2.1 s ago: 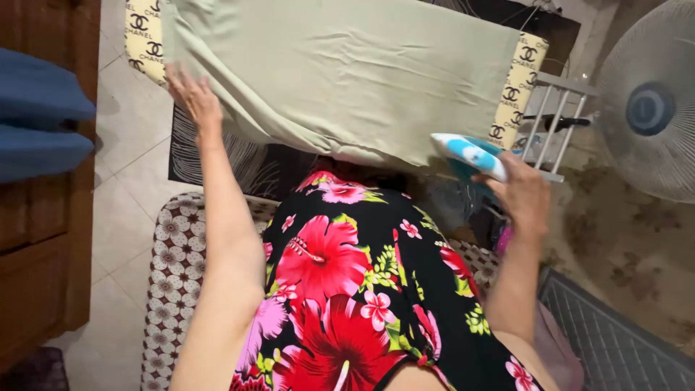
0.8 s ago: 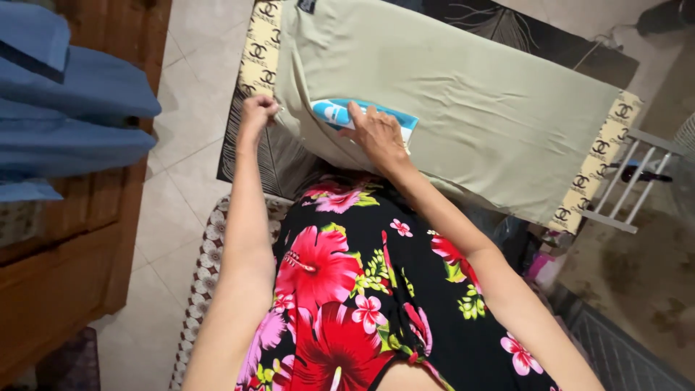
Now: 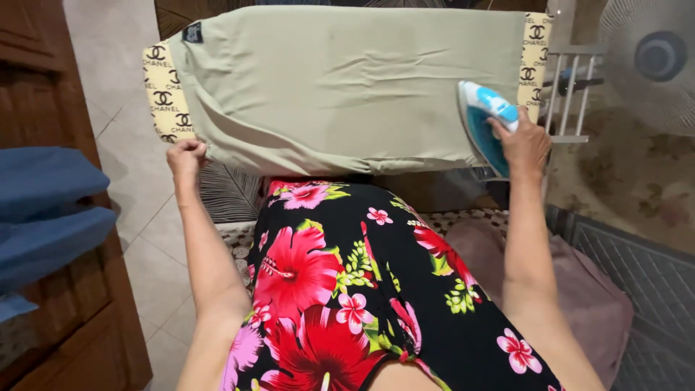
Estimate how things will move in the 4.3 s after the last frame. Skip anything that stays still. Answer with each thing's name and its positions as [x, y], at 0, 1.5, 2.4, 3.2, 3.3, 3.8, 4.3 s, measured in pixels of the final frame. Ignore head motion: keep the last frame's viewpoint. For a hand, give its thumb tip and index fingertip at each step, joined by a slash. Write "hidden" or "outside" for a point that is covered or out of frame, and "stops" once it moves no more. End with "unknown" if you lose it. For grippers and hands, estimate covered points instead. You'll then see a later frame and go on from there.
blue and white steam iron: [491, 126] [427, 63] [475, 66] [482, 91] [482, 63] [463, 57] [506, 107]
pale green garment: [350, 92] [344, 83] [339, 92] [337, 86] [337, 84] [340, 90] [341, 92]
right hand: [488, 120]/[514, 111] [424, 51]/[446, 46] [478, 49]/[508, 46] [486, 82]/[510, 69] [485, 51]/[506, 40] [462, 60]/[476, 35] [499, 96]/[527, 90]

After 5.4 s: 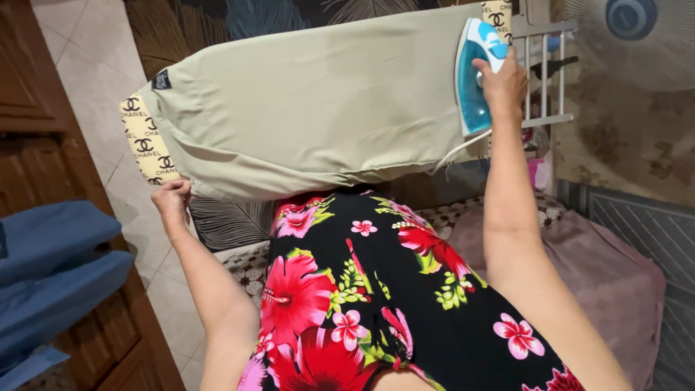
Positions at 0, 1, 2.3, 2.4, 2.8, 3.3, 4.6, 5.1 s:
blue and white steam iron: [479, 76] [380, 63] [276, 96] [276, 96] [276, 96] [276, 96] [440, 91] [341, 126]
pale green garment: [315, 106] [308, 107] [321, 105] [320, 107] [327, 106] [331, 109] [295, 104] [295, 104]
left hand: [185, 183]/[183, 181] [186, 177]/[185, 176] [194, 180]/[192, 180] [190, 181]/[188, 181] [183, 173]/[181, 174] [177, 188]/[173, 190] [219, 148]/[185, 119] [219, 153]/[180, 118]
right hand: [474, 60]/[502, 57] [375, 50]/[399, 37] [305, 75]/[317, 57] [411, 83]/[410, 64] [448, 137]/[465, 135] [466, 123]/[485, 113] [443, 75]/[468, 62] [322, 138]/[325, 114]

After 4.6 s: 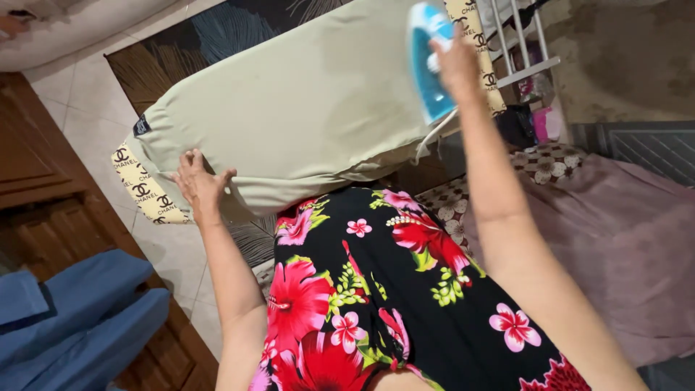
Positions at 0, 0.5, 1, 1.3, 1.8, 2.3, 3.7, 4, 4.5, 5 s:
blue and white steam iron: [434, 61] [344, 121] [386, 120] [339, 149] [420, 102] [384, 95] [301, 113] [374, 62] [327, 77] [237, 108]
pale green garment: [299, 103] [299, 103] [299, 103] [299, 103] [299, 103] [299, 103] [299, 103] [299, 103] [299, 103] [276, 114]
left hand: [235, 171]/[199, 151] [237, 176]/[194, 152] [231, 182]/[187, 158] [234, 179]/[193, 153] [230, 175]/[189, 151] [227, 174]/[187, 149] [247, 174]/[203, 150] [250, 173]/[205, 149] [247, 174]/[204, 148] [192, 182]/[174, 172]
right hand: [435, 43]/[458, 23] [328, 138]/[325, 114] [384, 143]/[371, 123] [331, 169]/[317, 153] [413, 119]/[411, 96] [368, 110]/[367, 82] [282, 127]/[285, 101] [361, 62]/[367, 41] [312, 68]/[332, 50] [213, 116]/[216, 86]

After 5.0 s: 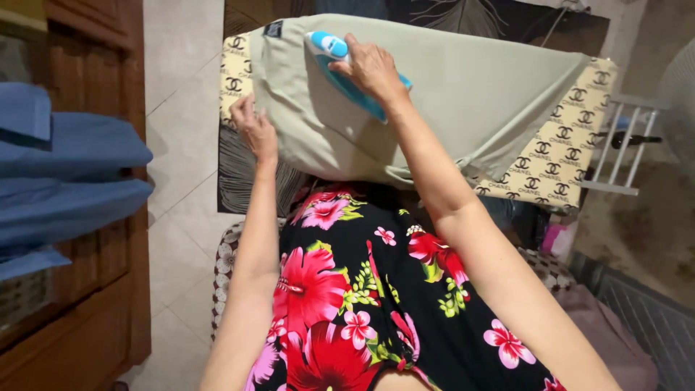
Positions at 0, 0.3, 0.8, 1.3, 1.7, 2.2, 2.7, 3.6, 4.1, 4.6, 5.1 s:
blue and white steam iron: [354, 72] [343, 111] [343, 62] [344, 94] [350, 101] [350, 101] [350, 101] [399, 89] [536, 118] [501, 141] [485, 168]
pale green garment: [407, 100] [409, 100] [407, 99] [399, 105] [403, 109] [425, 120] [429, 121] [424, 105] [415, 109] [407, 113] [387, 115]
left hand: [262, 111]/[254, 93] [278, 113]/[265, 108] [278, 123]/[273, 121] [251, 130]/[248, 137] [248, 125]/[245, 126] [236, 121]/[235, 126] [232, 127]/[229, 129] [243, 114]/[242, 115] [230, 122]/[232, 123] [221, 124]/[225, 126] [220, 135]/[215, 138]
right hand: [331, 67]/[349, 42] [324, 122]/[323, 97] [325, 57]/[341, 36] [313, 100]/[331, 71] [502, 154]/[518, 156] [529, 178]/[533, 185] [548, 189]/[552, 188] [387, 89]/[392, 84] [557, 101]/[568, 105] [504, 131]/[507, 130] [478, 188]/[475, 164]

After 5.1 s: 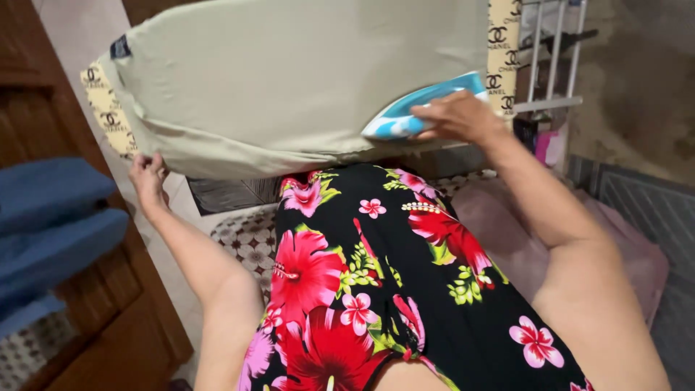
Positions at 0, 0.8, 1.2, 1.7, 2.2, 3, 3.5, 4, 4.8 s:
blue and white steam iron: [427, 111] [428, 91] [371, 99] [407, 62] [312, 78] [362, 48] outside [328, 44] [409, 100]
pale green garment: [304, 85] [288, 68] [289, 62] [290, 59] [295, 52] [300, 60] [299, 57] [299, 57] [296, 70]
left hand: [158, 150]/[154, 155] [144, 137]/[142, 143] [143, 131]/[142, 137] [143, 130]/[141, 136] [145, 130]/[141, 135] [154, 136]/[151, 142] [154, 134]/[151, 140] [150, 131]/[148, 138] [153, 137]/[151, 141]
right hand: [421, 135]/[410, 111] [420, 108]/[423, 81] [356, 118]/[360, 93] [390, 76]/[405, 51] [292, 97]/[291, 67] [343, 56]/[358, 21] outside [303, 42]/[318, 20] [396, 118]/[403, 96]

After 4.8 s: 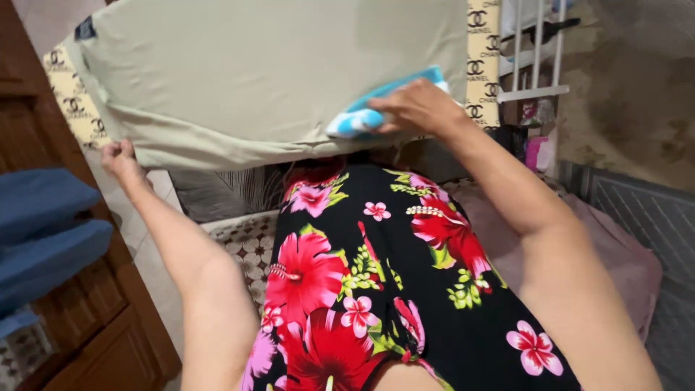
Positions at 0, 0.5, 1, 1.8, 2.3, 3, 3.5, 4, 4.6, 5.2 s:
blue and white steam iron: [389, 109] [343, 120] [376, 124] [264, 141] [422, 99] [326, 72] [361, 28] [298, 35] [561, 125] [580, 223]
pale green garment: [277, 74] [286, 75] [294, 77] [321, 81] [311, 73] [311, 71] [306, 64] [316, 70] [316, 76] [303, 78]
left hand: [125, 140]/[123, 144] [131, 142]/[130, 148] [142, 141]/[138, 147] [162, 144]/[160, 148] [162, 140]/[160, 149] [164, 139]/[162, 143] [159, 142]/[158, 145] [167, 142]/[164, 149] [239, 112]/[240, 86] [446, 135]/[451, 128]
right hand: [376, 126]/[383, 105] [329, 143]/[329, 117] [368, 148]/[363, 120] [245, 164]/[242, 139] [421, 102]/[437, 75] [306, 77]/[327, 69] [350, 8]/outside [285, 31]/[290, 12] [567, 120]/[583, 125] [593, 220]/[598, 236]

